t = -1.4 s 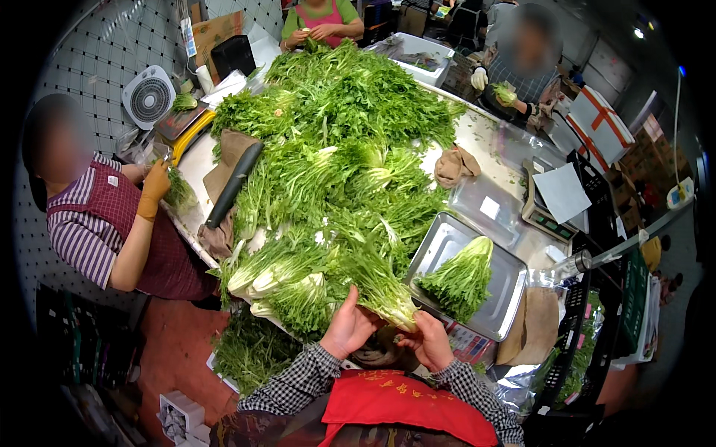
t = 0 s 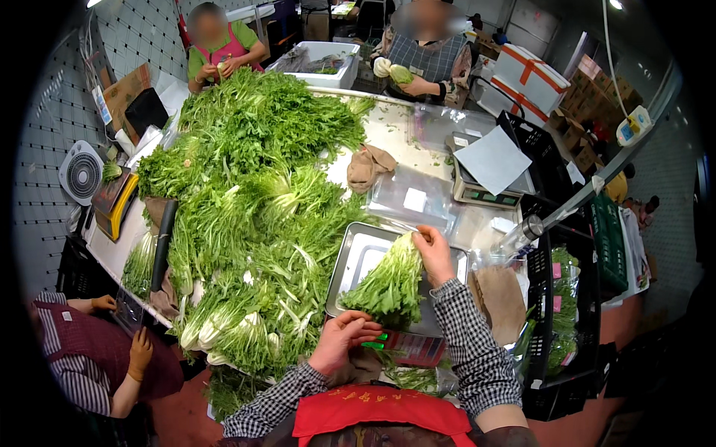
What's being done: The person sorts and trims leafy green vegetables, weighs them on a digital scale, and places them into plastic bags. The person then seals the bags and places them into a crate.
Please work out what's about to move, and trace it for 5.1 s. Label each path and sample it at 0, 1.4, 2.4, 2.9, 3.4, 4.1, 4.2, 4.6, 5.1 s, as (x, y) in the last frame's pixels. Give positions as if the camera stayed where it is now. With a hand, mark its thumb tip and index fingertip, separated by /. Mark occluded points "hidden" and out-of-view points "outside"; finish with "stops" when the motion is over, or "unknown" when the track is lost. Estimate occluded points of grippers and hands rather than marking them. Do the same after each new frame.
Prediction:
slender frisée lettuce head: (401, 274) (411, 278) (431, 288) (436, 287) (436, 287) (436, 287) (436, 287) (442, 281) (438, 266)
left hand: (361, 320)/(369, 319) (314, 326)/(322, 327) (320, 328)/(327, 329) (312, 325)/(319, 326) (342, 339)/(340, 328) (333, 337)/(332, 329) (333, 332)/(332, 324) (331, 329)/(330, 323) (313, 318)/(315, 316)
right hand: (414, 235)/(416, 230) (421, 240)/(424, 233) (441, 257)/(441, 251) (453, 267)/(459, 256) (451, 271)/(460, 257) (443, 271)/(450, 262) (440, 269)/(448, 262) (452, 267)/(456, 267) (452, 316)/(448, 312)

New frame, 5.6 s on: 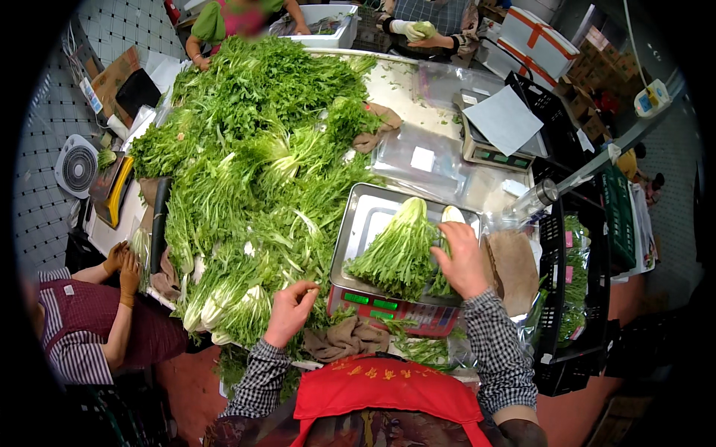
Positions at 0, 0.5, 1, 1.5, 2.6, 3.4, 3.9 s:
left hand: (314, 292)/(316, 291) (321, 292)/(323, 291) (323, 297)/(324, 296) (324, 300)/(326, 298) (326, 300)/(328, 299) (314, 296)/(317, 295) (314, 300)/(317, 300)
right hand: (438, 247)/(444, 226) (430, 243)/(431, 235) (426, 235)/(428, 229) (423, 229)/(421, 223) (423, 222)/(427, 219) (401, 232)/(399, 227) (408, 225)/(402, 221)

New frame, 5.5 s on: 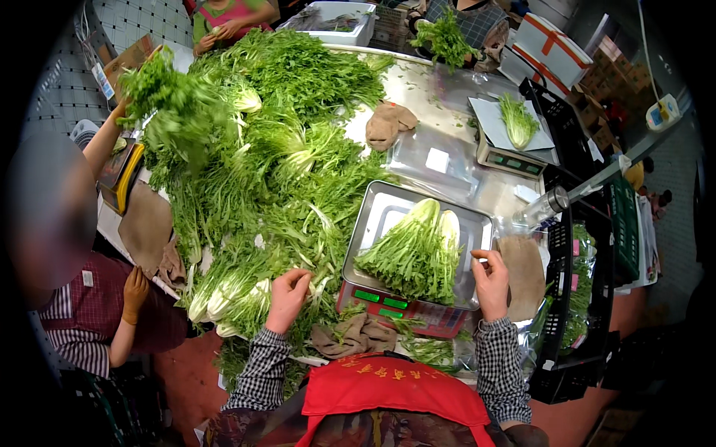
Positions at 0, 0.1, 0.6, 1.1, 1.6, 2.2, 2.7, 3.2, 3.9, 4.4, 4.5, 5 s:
loose frisée lettuce head: (295, 154) (295, 154) (295, 154) (295, 154) (295, 154) (297, 159) (289, 184) (297, 192) stops
white-stemmed frisée lettuce head: hidden hidden hidden hidden hidden hidden hidden (267, 178) (292, 203) (289, 225) (284, 236) (283, 250)
left hand: (311, 275)/(315, 277) (303, 280)/(309, 282) (304, 253)/(302, 247) (338, 234)/(335, 214) (319, 225)/(317, 218) (310, 188)/(306, 169) (316, 213)/(312, 193) (285, 168)/(285, 154) (275, 223)/(277, 209) (325, 281)/(335, 271) (304, 263)/(325, 252) (291, 264)/(307, 249)
right hand: (473, 262)/(473, 255) (471, 263)/(469, 259) (464, 261)/(459, 260) (460, 257)/(454, 257) (463, 253)/(456, 254) (468, 252)/(461, 254) (464, 253)/(459, 250) (466, 254)/(460, 253) (357, 231)/(358, 222) (325, 240)/(327, 232) (320, 251)/(324, 240) (319, 261)/(328, 259)

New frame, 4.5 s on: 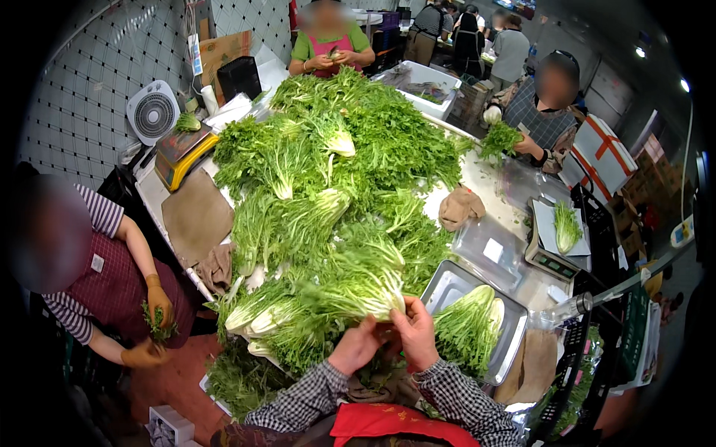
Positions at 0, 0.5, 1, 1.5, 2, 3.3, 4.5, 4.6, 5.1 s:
white-stemmed frisée lettuce head: (360, 286) (352, 297) (337, 309) (333, 308) (343, 300) (355, 310) (352, 311) (349, 309) (352, 318)
small bunch of frisée leaves: hidden hidden (439, 229) (400, 259) stops
left hand: (374, 315)/(390, 310) (358, 312)/(373, 303) (341, 323)/(362, 302) (344, 317)/(355, 293) (353, 318)/(376, 299) (356, 327)/(371, 321) (348, 323)/(372, 318) (346, 321)/(370, 317) (345, 328)/(368, 327)
right hand: (393, 309)/(396, 300) (385, 316)/(393, 317) (420, 272)/(421, 271) (393, 309)/(392, 311) (383, 320)/(375, 313) (382, 334)/(386, 333) (385, 330)/(387, 330) (389, 331)/(391, 331) (382, 324)/(386, 306)

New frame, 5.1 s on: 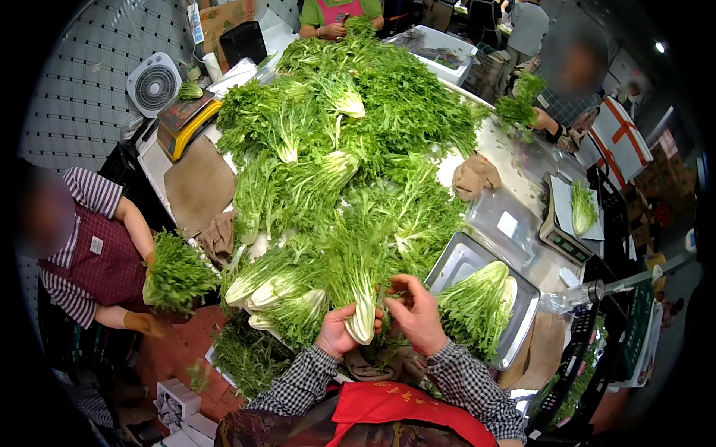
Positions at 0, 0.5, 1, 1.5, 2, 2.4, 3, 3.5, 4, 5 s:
white-stemmed frisée lettuce head: (358, 291) (360, 298) (362, 295) (373, 293) (375, 305) (377, 306) (374, 316) (361, 300) (386, 307) (382, 320)
left hand: (350, 302)/(374, 301) (346, 310)/(369, 318) (350, 307)/(374, 312) (366, 308)/(377, 302) (365, 298)/(376, 294) (372, 304)/(379, 297) (377, 312)/(378, 296) (351, 298)/(367, 293) (390, 329)/(384, 289) (387, 334)/(388, 330)
right hand: (389, 300)/(394, 280) (410, 277)/(409, 273) (390, 298)/(392, 299) (382, 302)/(387, 291) (380, 307)/(392, 295) (396, 302)/(408, 287) (384, 298)/(386, 297) (415, 281)/(424, 260) (383, 317)/(381, 298) (365, 323)/(382, 314)

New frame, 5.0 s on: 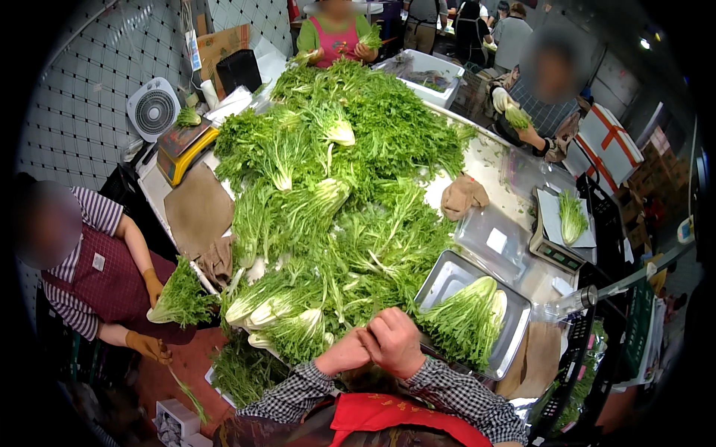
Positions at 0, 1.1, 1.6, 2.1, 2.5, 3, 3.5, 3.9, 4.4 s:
white-stemmed frisée lettuce head: (375, 335) (349, 309) (361, 286) (357, 288) (350, 292) (354, 295) (353, 297) (351, 296) (358, 296)
left hand: (380, 349)/(382, 345) (314, 272)/(336, 271) (347, 301)/(372, 298) (353, 302)/(373, 290) (359, 317)/(368, 297) (362, 318)/(371, 304) (357, 312)/(375, 308) (351, 308)/(367, 298) (368, 327)/(373, 315)
right hand: (358, 337)/(374, 329) (381, 333)/(374, 323) (393, 312)/(381, 310) (382, 323)/(387, 317) (393, 318)/(395, 316) (379, 322)/(383, 315) (389, 317)/(389, 316) (408, 306)/(408, 297) (374, 315)/(379, 309)

